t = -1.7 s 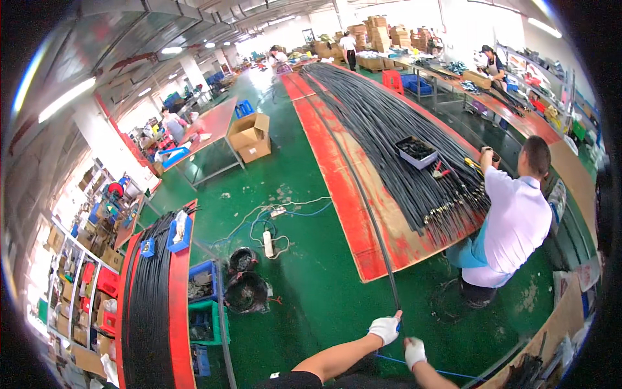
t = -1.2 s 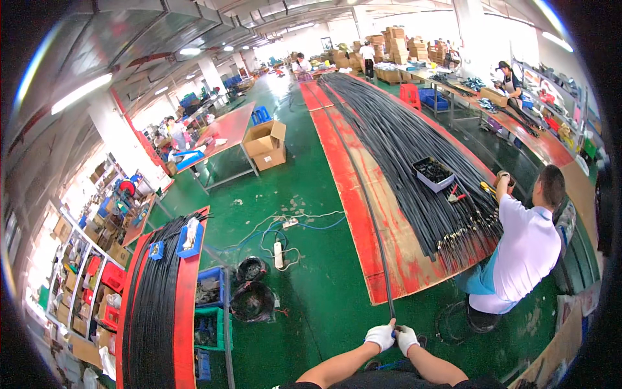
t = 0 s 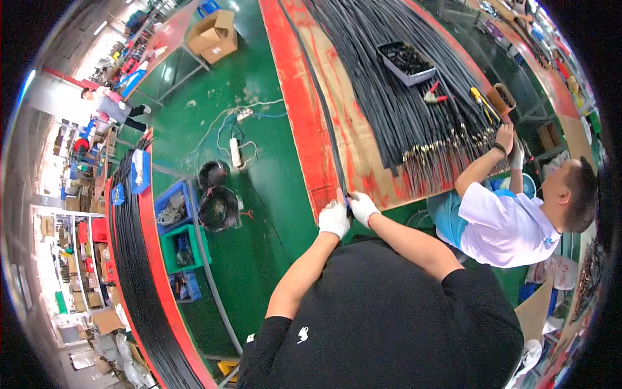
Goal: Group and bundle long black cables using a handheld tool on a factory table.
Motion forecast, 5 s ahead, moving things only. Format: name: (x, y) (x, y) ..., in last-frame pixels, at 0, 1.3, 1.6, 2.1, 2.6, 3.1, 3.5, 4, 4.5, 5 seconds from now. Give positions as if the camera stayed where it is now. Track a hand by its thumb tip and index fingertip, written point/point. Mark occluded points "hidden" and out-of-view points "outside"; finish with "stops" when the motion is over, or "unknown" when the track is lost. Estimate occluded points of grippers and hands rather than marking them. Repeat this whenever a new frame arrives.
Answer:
long black cable sheath: (319, 92) (309, 64) (306, 64) (306, 63) (306, 69) (308, 69) (308, 66) (316, 66) (310, 69) (313, 62)
left hand: (347, 214)/(336, 190) (344, 208)/(342, 185) (343, 208)/(341, 184) (343, 206)/(343, 183) (344, 209)/(341, 184) (343, 209)/(341, 185) (346, 209)/(339, 186) (347, 209)/(339, 186) (346, 210)/(340, 185) (356, 205)/(349, 180)

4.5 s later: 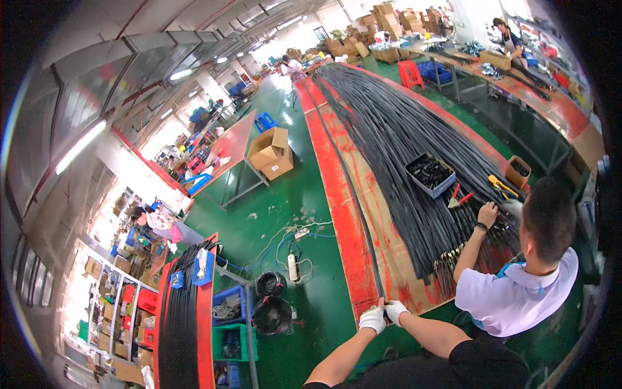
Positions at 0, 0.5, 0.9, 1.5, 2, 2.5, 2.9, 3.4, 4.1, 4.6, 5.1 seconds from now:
long black cable sheath: (356, 199) (357, 193) (361, 217) (354, 200) (351, 196) (354, 202) (361, 207) (361, 215) (359, 219) (357, 215) (354, 210)
thin dark inner wire: hidden hidden hidden hidden hidden (393, 332) (395, 318) (392, 335) (386, 330) (393, 329) (389, 325)
right hand: (385, 305)/(381, 305) (397, 303)/(398, 303) (388, 303)/(389, 302) (385, 301)/(383, 304) (388, 303)/(386, 305) (394, 335)/(396, 339) (395, 315)/(393, 317) (393, 345)/(389, 350) (387, 335)/(383, 339) (395, 332)/(390, 337) (391, 326)/(387, 331)

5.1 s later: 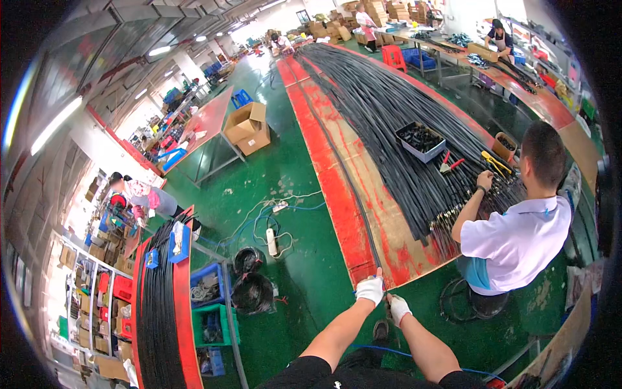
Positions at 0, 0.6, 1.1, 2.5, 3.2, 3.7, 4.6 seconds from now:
right hand: (388, 294)/(384, 299) (386, 289)/(382, 293) (385, 288)/(381, 292) (389, 297)/(385, 304) (391, 309)/(387, 315) (390, 308)/(386, 315) (387, 306)/(383, 311)

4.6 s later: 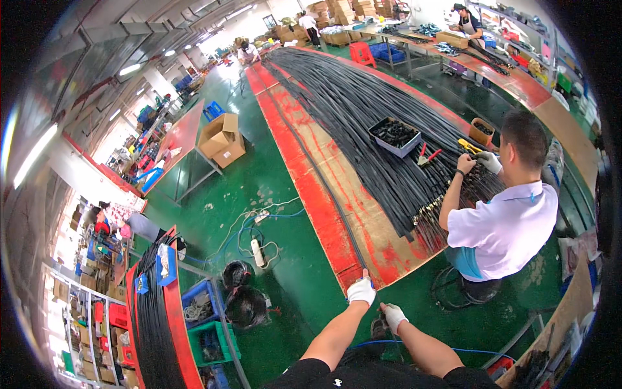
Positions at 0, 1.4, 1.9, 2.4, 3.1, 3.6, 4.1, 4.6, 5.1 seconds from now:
thin dark inner wire: (377, 299) (367, 273) stops
left hand: (371, 287)/(363, 270) (362, 273)/(352, 254) (358, 267)/(350, 249) (358, 268)/(351, 253) (356, 270)/(347, 253) (356, 266)/(349, 252) stops
right hand: (381, 304)/(377, 310) (369, 277)/(367, 282) (368, 281)/(366, 288) (368, 282)/(366, 288) (366, 286)/(364, 291) (367, 283)/(366, 290) (369, 281)/(368, 287) (371, 280)/(370, 285) (369, 284)/(367, 289)

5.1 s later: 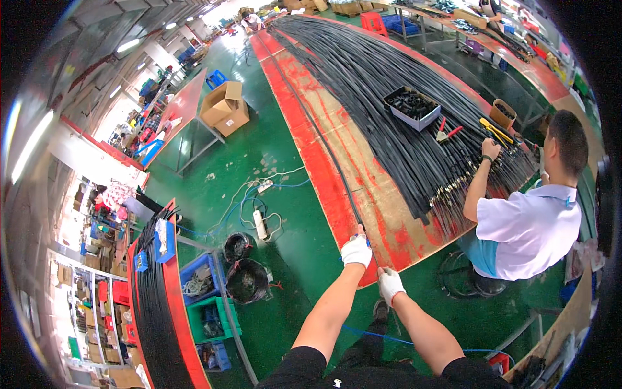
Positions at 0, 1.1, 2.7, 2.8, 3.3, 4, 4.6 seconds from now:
thin dark inner wire: (376, 261) (377, 264) (395, 265) stops
small blue handheld tool: (368, 243) (368, 245) (384, 246) stops
left hand: (366, 244)/(358, 227) (366, 252)/(359, 234) (379, 242)/(375, 233) stops
right hand: (379, 269)/(376, 274) (380, 278)/(378, 284) (399, 277)/(396, 285) stops

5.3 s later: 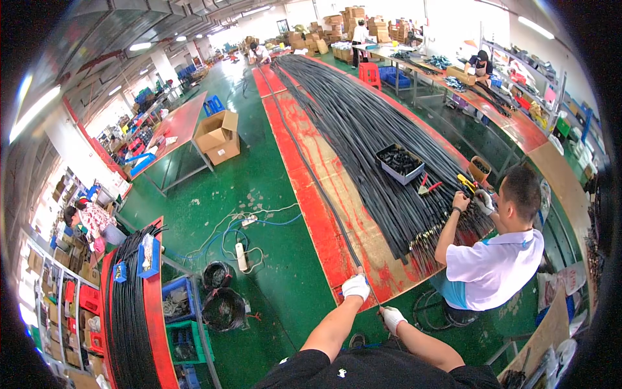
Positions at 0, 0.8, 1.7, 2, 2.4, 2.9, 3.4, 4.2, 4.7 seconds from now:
long black cable sheath: (314, 179) (321, 187) (330, 198) (335, 209) (331, 209) (336, 217) (334, 218) (334, 215) (341, 220)
thin dark inner wire: (375, 298) (365, 299) (362, 299) (373, 336) (379, 349) (370, 333) (382, 351) (370, 362) (371, 323)
left hand: (363, 280)/(359, 269) (356, 283)/(351, 268) (353, 282)/(349, 270) (353, 282)/(350, 270) (356, 289)/(353, 276) (351, 286)/(346, 277) (359, 299)/(354, 285) (354, 294)/(350, 281) (361, 299)/(358, 284)
right hand: (380, 307)/(377, 314) (368, 309)/(365, 313) (365, 304)/(361, 310) (392, 383)/(390, 386) outside (382, 360)/(378, 369) outside outside (379, 340)/(375, 346)

